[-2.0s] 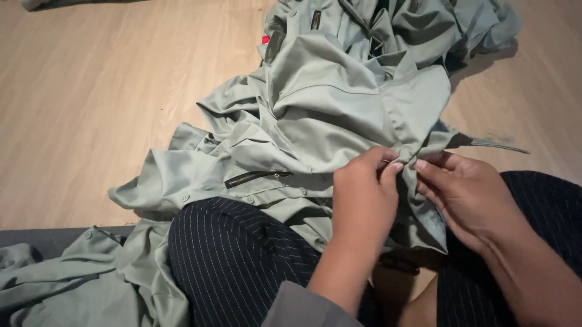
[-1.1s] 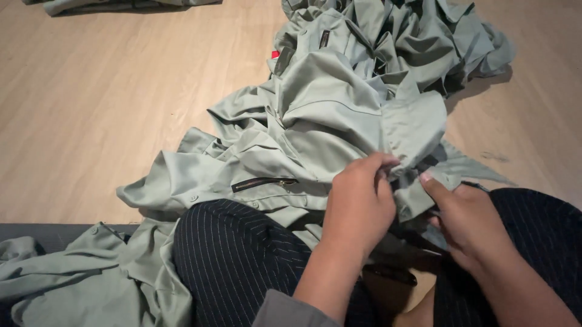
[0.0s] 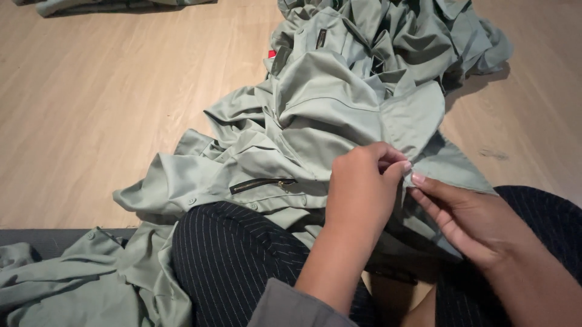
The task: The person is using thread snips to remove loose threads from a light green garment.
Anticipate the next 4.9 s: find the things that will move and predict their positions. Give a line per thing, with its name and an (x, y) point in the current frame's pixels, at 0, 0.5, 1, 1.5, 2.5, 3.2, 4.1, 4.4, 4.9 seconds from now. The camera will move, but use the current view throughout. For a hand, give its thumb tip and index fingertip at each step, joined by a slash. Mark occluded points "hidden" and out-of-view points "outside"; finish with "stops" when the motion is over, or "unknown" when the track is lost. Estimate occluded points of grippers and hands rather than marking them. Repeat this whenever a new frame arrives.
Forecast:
light green shirt with zip pocket: (320, 162) (319, 161) (319, 162) (315, 164) (315, 166) (315, 165) (340, 163) (346, 164) (345, 159)
left hand: (403, 165)/(407, 164) (407, 170)/(403, 169) (403, 184)/(407, 189) (400, 185)/(394, 187) (398, 186)/(389, 186) (394, 186)/(393, 188) (265, 95)/(251, 85) (329, 124)/(311, 96) (359, 131)/(352, 129)
right hand: (419, 180)/(414, 171) (423, 178)/(449, 217) (419, 184)/(417, 176) (407, 185)/(406, 174) (400, 188)/(411, 193) (405, 187)/(407, 179) (506, 156)/(499, 143) (533, 174)/(527, 181) (447, 197)/(447, 169)

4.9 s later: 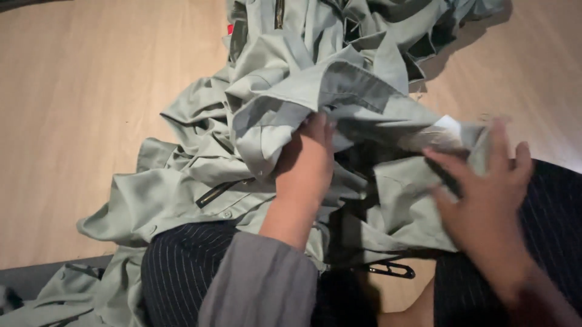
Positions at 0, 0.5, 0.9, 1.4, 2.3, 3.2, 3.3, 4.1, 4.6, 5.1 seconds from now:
light green shirt with zip pocket: (314, 163) (302, 160) (283, 166) (286, 170) (268, 186) (265, 190) (266, 190) (274, 181) (277, 180) (271, 189)
left hand: (329, 124)/(322, 121) (280, 98)/(282, 89) (340, 175)/(334, 167) (352, 192)/(345, 184) (278, 183)/(280, 167) (419, 206)/(411, 188) (423, 200)/(417, 193) (332, 166)/(334, 173) (403, 224)/(397, 181) (412, 214)/(402, 225)
right hand: (438, 188)/(436, 155) (475, 133)/(457, 117) (390, 195)/(399, 155) (454, 171)/(453, 169) (415, 214)/(410, 195) (429, 183)/(434, 182) (427, 186)/(432, 189) (439, 188)/(445, 191) (447, 189)/(456, 191) (438, 180)/(447, 164)

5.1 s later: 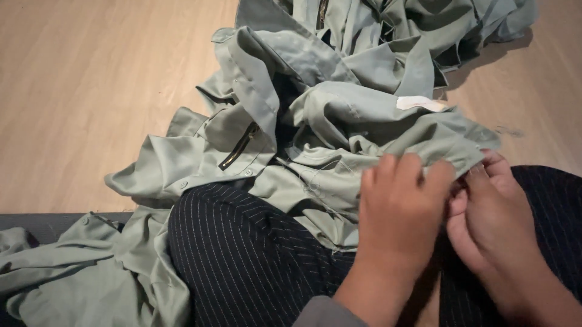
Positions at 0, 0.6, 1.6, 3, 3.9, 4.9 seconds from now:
black thread snips: hidden hidden hidden (435, 191) (428, 195) (477, 190)
left hand: (441, 180)/(432, 187) (448, 168)/(456, 152) (404, 125)/(405, 132) (399, 139)/(405, 141) (337, 125)/(341, 129) (358, 192)/(357, 154)
right hand: (462, 163)/(472, 148) (464, 158)/(458, 132) (388, 255)/(384, 254) (438, 171)/(429, 199) (426, 175)/(421, 208) (443, 189)/(456, 204)

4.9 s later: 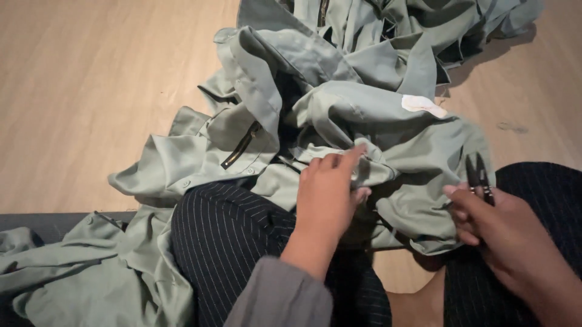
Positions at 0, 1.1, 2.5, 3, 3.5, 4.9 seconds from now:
light green shirt with zip pocket: (318, 150) (334, 143) (324, 147) (323, 150) (349, 146) (339, 146)
black thread snips: (481, 186) (523, 118) hidden (405, 101) hidden (445, 120)
left hand: (360, 190)/(360, 152) (283, 168)/(256, 131) (344, 205)/(316, 156) (347, 209)/(364, 198) (281, 140)/(273, 126) (330, 118)/(330, 119)
right hand: (447, 186)/(459, 201) (471, 130)/(500, 134) unknown

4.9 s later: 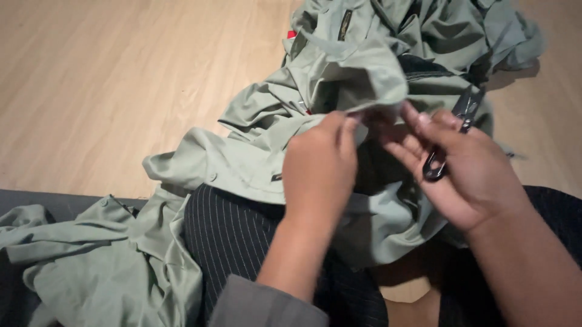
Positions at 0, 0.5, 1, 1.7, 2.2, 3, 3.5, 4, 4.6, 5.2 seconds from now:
light green shirt with zip pocket: (355, 150) (346, 153) (350, 154) (351, 150) (352, 134) (364, 152) (360, 155) (352, 153) stops
black thread snips: (455, 132) (419, 152) (434, 113) (426, 117) (443, 125) (452, 145) (418, 138) (378, 130) (374, 130) (365, 127)
left hand: (349, 123)/(348, 125) (210, 112)/(213, 117) (324, 138)/(325, 127) (309, 139)/(314, 135) (424, 153)/(410, 153) (326, 111)/(331, 116) (319, 103)/(319, 109) (323, 100)/(329, 108) (319, 122)/(333, 114) (315, 130)/(331, 114)
right hand: (417, 121)/(441, 131) (385, 162)/(412, 167) (406, 125)/(428, 134) (397, 128)/(422, 141) (399, 150)/(431, 138) (413, 157)/(448, 153) (447, 93)/(432, 158) (354, 141)/(355, 131) (355, 136)/(393, 164) (352, 137)/(388, 166)

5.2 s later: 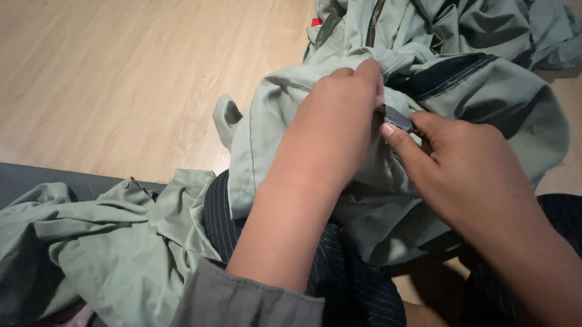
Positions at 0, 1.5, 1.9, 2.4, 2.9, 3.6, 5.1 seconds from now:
black thread snips: (404, 123) (405, 132) (401, 130) (407, 126) (412, 128) (384, 152) (379, 146)
left hand: (350, 123)/(368, 106) (364, 94)/(366, 105) (366, 94)/(369, 107) (364, 93)/(367, 104) (351, 100)/(355, 109) (340, 107)/(345, 112) (347, 110)/(353, 113)
right hand: (388, 132)/(426, 166) (388, 138)/(403, 163) (388, 134)/(406, 164) (399, 129)/(393, 155) (397, 133)/(395, 149) (382, 120)/(355, 159) (375, 120)/(368, 153)

